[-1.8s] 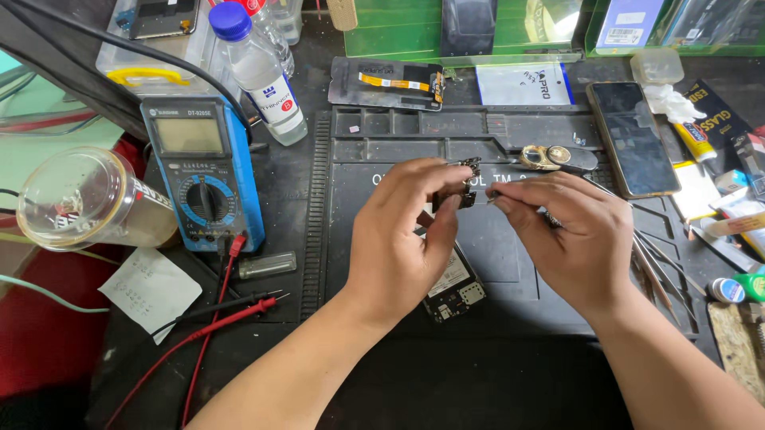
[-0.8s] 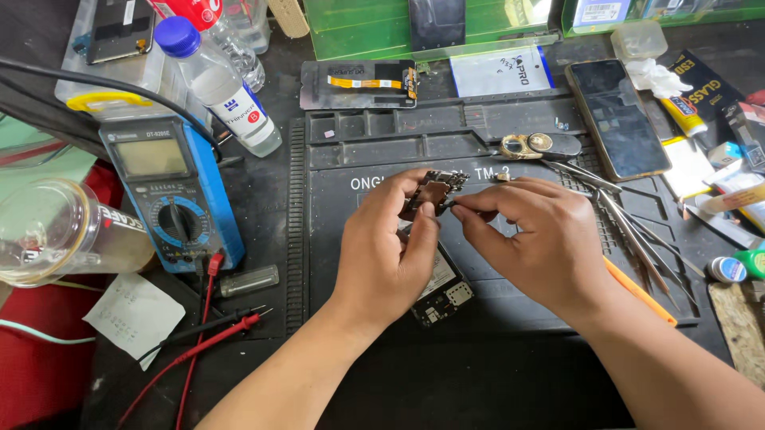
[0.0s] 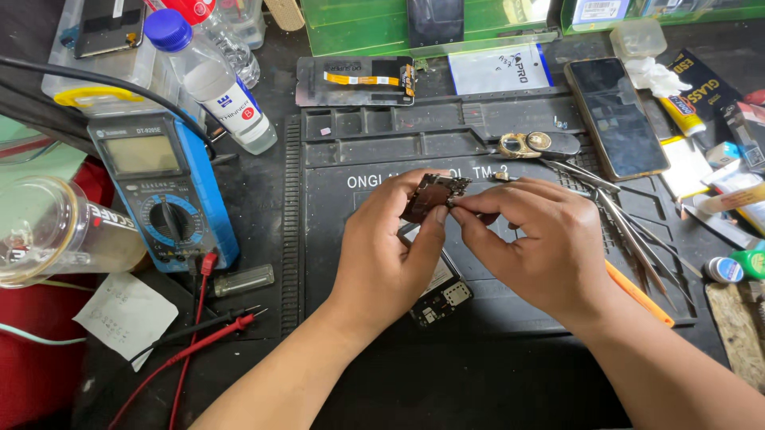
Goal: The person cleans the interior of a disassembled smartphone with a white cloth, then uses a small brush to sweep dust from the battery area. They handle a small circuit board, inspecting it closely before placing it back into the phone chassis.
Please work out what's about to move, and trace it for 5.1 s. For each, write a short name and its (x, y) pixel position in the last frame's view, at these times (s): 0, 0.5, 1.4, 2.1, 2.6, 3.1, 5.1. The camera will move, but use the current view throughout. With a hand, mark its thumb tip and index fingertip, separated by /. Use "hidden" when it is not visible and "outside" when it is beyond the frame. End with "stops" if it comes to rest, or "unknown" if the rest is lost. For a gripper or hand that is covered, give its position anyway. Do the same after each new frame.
small circuit board with copper shield: (433, 197) (436, 196) (434, 191) (424, 186) (437, 190) (448, 194) (481, 146)
left hand: (439, 219)/(444, 183) (448, 227)/(445, 207) (447, 223)/(440, 209) (431, 212)/(421, 176) (438, 213)/(430, 184) (452, 224)/(434, 198) unknown
right hand: (463, 215)/(464, 213) (492, 221)/(473, 205) (466, 232)/(473, 230) (457, 228)/(464, 223) (473, 213)/(472, 201) (473, 210)/(476, 156) (514, 162)/(510, 163)

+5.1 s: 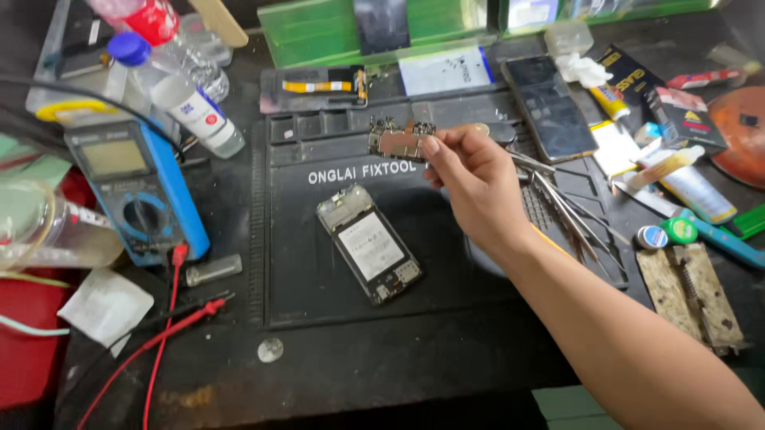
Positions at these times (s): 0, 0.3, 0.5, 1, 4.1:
small circuit board with copper shield: (402, 141) (380, 155) (382, 156) (380, 138) (451, 90)
right hand: (431, 152)/(430, 154) (410, 163)/(412, 157) (411, 165)/(414, 156) (408, 159)/(414, 149) (483, 103)/(490, 109)

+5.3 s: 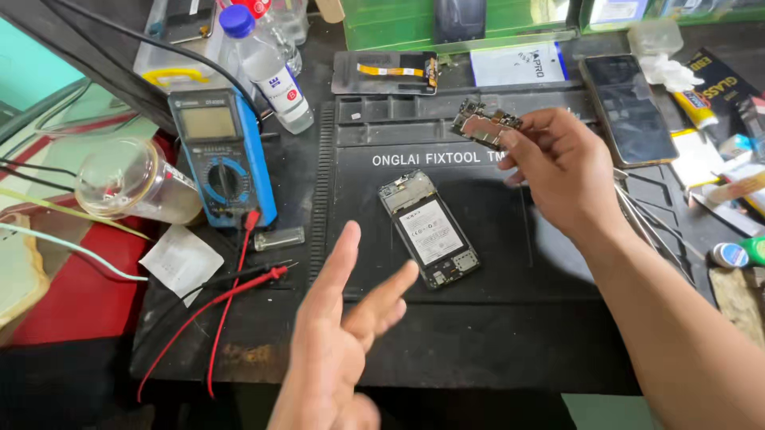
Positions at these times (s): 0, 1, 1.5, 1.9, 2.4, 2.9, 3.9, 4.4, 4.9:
small circuit board with copper shield: (485, 127) (476, 133) (479, 131) (484, 133) (481, 142) (467, 160) (475, 139) (473, 142) (464, 150)
right hand: (509, 144)/(519, 139) (504, 149)/(510, 148) (515, 144)/(513, 138) (513, 145)/(513, 139) (511, 151)/(512, 146) (496, 171)/(496, 164) (501, 164)/(503, 153) (496, 160)/(503, 160) (491, 172)/(490, 167)

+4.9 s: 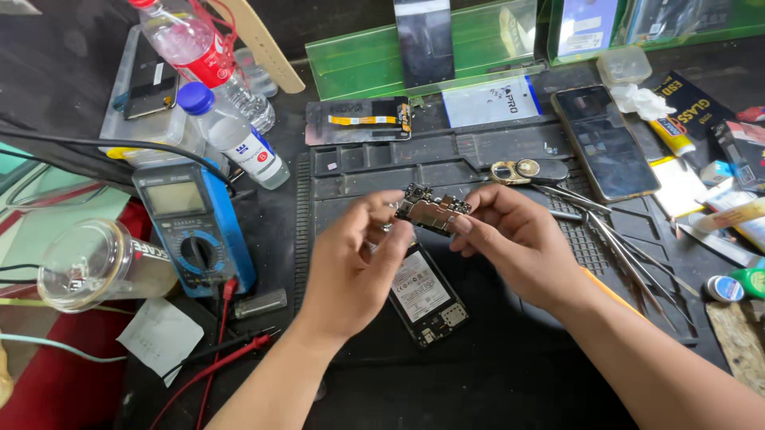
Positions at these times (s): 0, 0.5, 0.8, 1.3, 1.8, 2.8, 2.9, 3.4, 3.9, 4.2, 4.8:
small circuit board with copper shield: (432, 210) (440, 230) (442, 231) (459, 207) (441, 242) (478, 194) (494, 184) (475, 199) (466, 194) (451, 200) (441, 212)
opened smartphone chassis with battery: (418, 287) (418, 287) (418, 287) (418, 287) (418, 287) (441, 260) (435, 255) (443, 257) (441, 260) (436, 263) (434, 261)
left hand: (399, 236)/(395, 203) (439, 253)/(434, 267) (443, 255)/(424, 280) (418, 271)/(364, 257) (385, 321)/(360, 247) (444, 279)/(438, 225) (435, 269)/(444, 220) (443, 266)/(448, 223) (432, 256)/(447, 220) (410, 237)/(451, 215) (378, 226)/(455, 223)
right hand: (463, 227)/(462, 220) (453, 237)/(447, 239) (456, 239)/(452, 244) (474, 212)/(463, 212) (458, 245)/(452, 251) (497, 202)/(478, 196) (514, 192)/(506, 186) (495, 206)/(514, 190) (498, 198)/(511, 192) (488, 209)/(504, 199) (479, 216)/(486, 208)

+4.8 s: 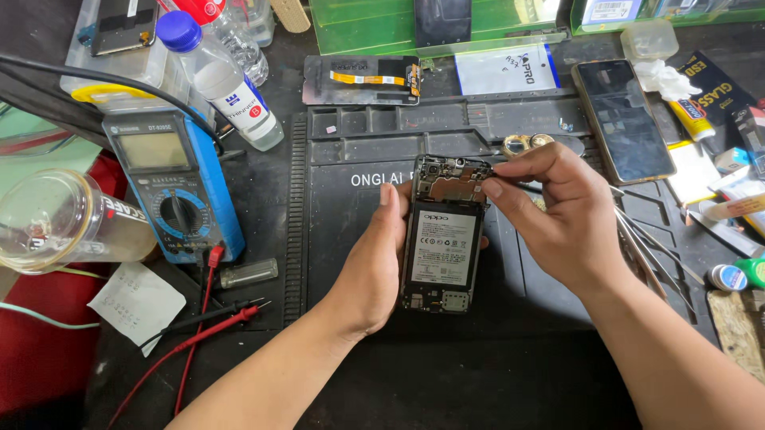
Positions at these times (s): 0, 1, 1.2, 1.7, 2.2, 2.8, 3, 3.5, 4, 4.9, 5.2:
small circuit board with copper shield: (453, 183) (443, 206) (442, 208) (447, 210) (446, 204) (438, 197) (434, 198) (426, 197) (424, 197) (434, 201) (433, 217)
opened smartphone chassis with battery: (445, 235) (434, 243) (433, 242) (437, 248) (439, 246) (436, 240) (433, 241) (429, 237) stops
left hand: (389, 192)/(470, 194) (405, 192)/(456, 205) (411, 195)/(449, 209) (420, 197)/(458, 212) (414, 197)/(455, 204) (423, 197)/(452, 199) (433, 201)/(449, 207) (434, 202)/(448, 206) (417, 190)/(443, 203) (400, 183)/(426, 219) (403, 195)/(422, 225)
right hand: (494, 189)/(503, 180) (466, 219)/(487, 207) (463, 222)/(484, 212) (458, 227)/(463, 202) (461, 220)/(471, 182) (450, 257)/(445, 208) (445, 266)/(445, 214) (480, 236)/(487, 166) (464, 238)/(471, 182) (463, 244)/(474, 203) (455, 240)/(470, 195)

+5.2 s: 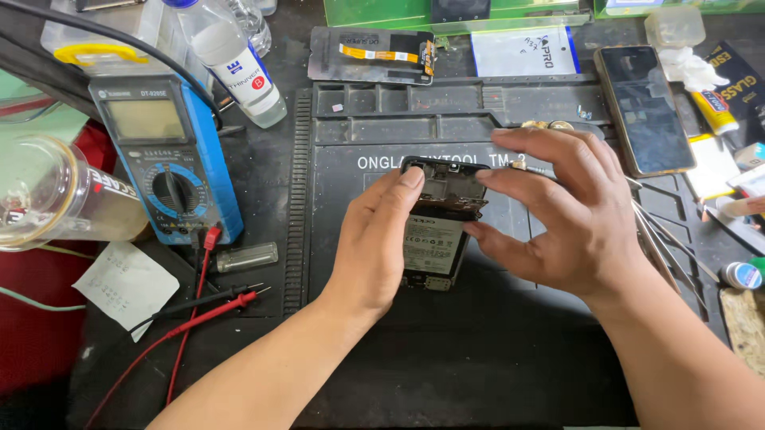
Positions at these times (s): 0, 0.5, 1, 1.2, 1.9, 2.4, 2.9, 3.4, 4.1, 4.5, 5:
small circuit board with copper shield: (447, 204) (448, 200) (444, 188) (440, 188) (448, 189) (459, 188) (470, 194) (481, 197) (498, 216) (485, 205) (472, 198)
opened smartphone chassis with battery: (438, 225) (439, 226) (437, 226) (433, 226) (442, 226) (450, 227) (460, 228) (469, 229) (487, 236) (475, 232) (465, 229)
left hand: (416, 180)/(434, 213) (411, 172)/(455, 193) (401, 163)/(408, 225) (389, 190)/(414, 185) (433, 201)/(448, 214) (447, 204)/(460, 206) (435, 195)/(470, 199) (443, 200)/(474, 185) (472, 228)/(490, 209) (473, 227)/(474, 206) (464, 215)/(465, 214)
right hand: (470, 230)/(488, 182) (463, 243)/(499, 197) (475, 243)/(495, 200) (473, 240)/(494, 196) (495, 216)/(488, 188) (487, 204)/(489, 167) (492, 207)/(497, 184) (504, 211)/(500, 181) (519, 211)/(519, 202) (514, 215)/(501, 185) (496, 212)/(493, 186)

